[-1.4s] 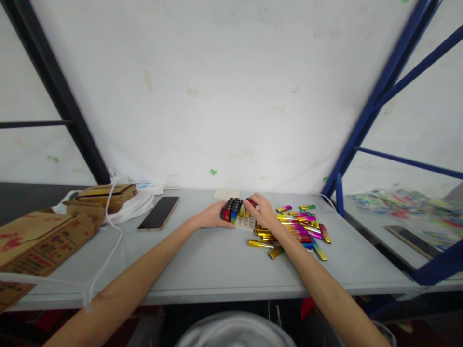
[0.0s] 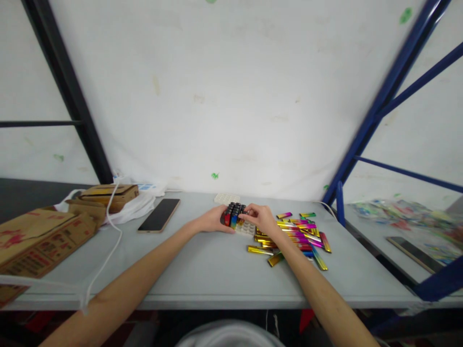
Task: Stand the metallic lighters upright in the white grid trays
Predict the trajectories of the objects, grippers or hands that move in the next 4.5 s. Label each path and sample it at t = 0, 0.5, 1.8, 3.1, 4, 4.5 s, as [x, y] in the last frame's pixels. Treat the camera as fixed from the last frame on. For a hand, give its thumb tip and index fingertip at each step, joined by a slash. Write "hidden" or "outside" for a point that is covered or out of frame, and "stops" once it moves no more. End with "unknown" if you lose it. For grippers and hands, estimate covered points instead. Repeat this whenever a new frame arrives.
green and gold lighter: hidden hidden [268, 220] [261, 202] stops
right hand: [238, 216]/[244, 215] [250, 203]/[252, 206] [271, 230]/[270, 228] [258, 199]/[262, 206] [254, 199]/[257, 211] [253, 204]/[258, 214]

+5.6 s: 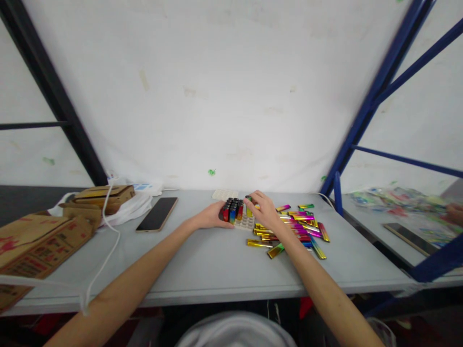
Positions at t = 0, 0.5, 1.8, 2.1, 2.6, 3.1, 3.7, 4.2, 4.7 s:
green and gold lighter: [249, 205] [244, 210] [240, 213] stops
green and gold lighter: hidden hidden hidden hidden hidden [259, 209] [260, 210] [261, 201] [260, 199]
right hand: [246, 199]/[249, 207] [239, 211]/[241, 208] [238, 214]/[240, 206] [240, 213]/[241, 205] [239, 213]/[240, 204] [259, 221]/[260, 218] [260, 216]/[262, 216] [253, 202]/[258, 208] [252, 196]/[258, 208]

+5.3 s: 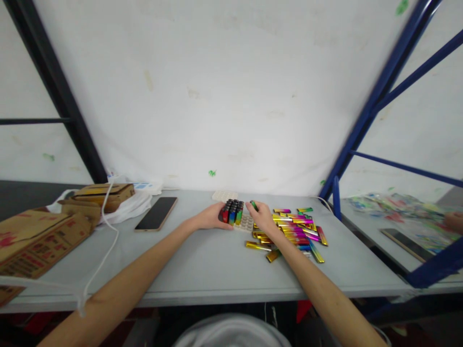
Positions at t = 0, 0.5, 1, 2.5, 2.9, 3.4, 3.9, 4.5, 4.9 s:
green and gold lighter: [255, 206] [245, 214] [239, 217] [233, 218] stops
silver and gold lighter: hidden hidden hidden [256, 204] [248, 208] [252, 202] [254, 205] [252, 202] [245, 211]
right hand: [246, 202]/[252, 212] [241, 206]/[241, 209] [236, 217]/[239, 212] [254, 202]/[256, 201] [250, 199]/[243, 202] [246, 200]/[251, 211] [250, 205]/[257, 214] [246, 201]/[247, 209] [243, 206]/[245, 212]

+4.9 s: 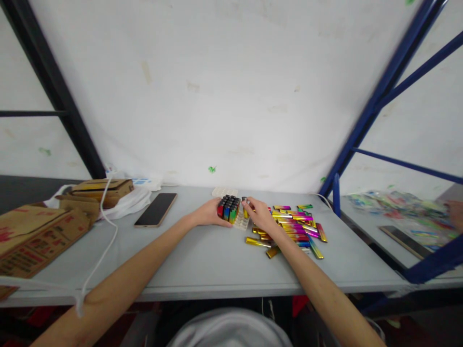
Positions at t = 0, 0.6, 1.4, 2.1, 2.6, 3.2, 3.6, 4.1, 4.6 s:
blue and gold lighter: hidden hidden [259, 207] [266, 195] [256, 200] [257, 201] [253, 202] [245, 208] [242, 207]
right hand: [242, 203]/[245, 209] [243, 208]/[244, 211] [259, 211]/[258, 209] [262, 189]/[261, 197] [248, 196]/[252, 207] [248, 197]/[252, 207] [249, 196]/[251, 205] [242, 209]/[245, 214] [249, 205]/[252, 209]

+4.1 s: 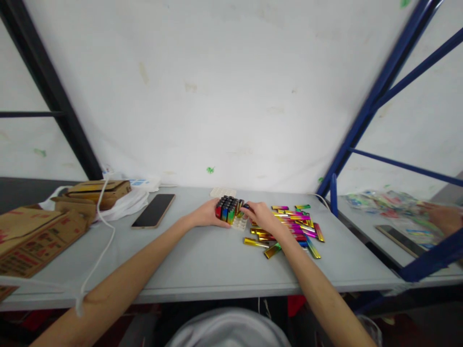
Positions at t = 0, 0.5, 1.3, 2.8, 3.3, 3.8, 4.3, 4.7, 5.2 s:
gold metallic lighter: hidden hidden [277, 208] [263, 198] [252, 203] [241, 213] stops
right hand: [240, 210]/[244, 215] [248, 207]/[251, 210] [280, 218]/[279, 216] [259, 195]/[263, 206] [250, 197]/[251, 206] [241, 210]/[245, 216] [252, 203]/[257, 211] [278, 206]/[279, 207] [274, 200]/[273, 199]

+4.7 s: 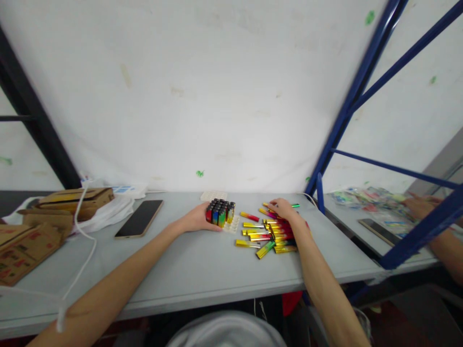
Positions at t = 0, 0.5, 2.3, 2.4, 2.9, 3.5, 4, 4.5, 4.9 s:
magenta and gold lighter: [270, 206] [267, 200] [243, 205] [244, 203] [234, 213] [230, 216] stops
green and gold lighter: [294, 205] [294, 205] [294, 205] [294, 205] [294, 205] [294, 205] [294, 205] [278, 195] [269, 189]
right hand: [268, 206]/[270, 207] [264, 200]/[263, 200] [242, 192]/[241, 208] [244, 191]/[238, 206] [231, 206]/[233, 207] [229, 216]/[231, 214] [245, 200]/[247, 198] unknown

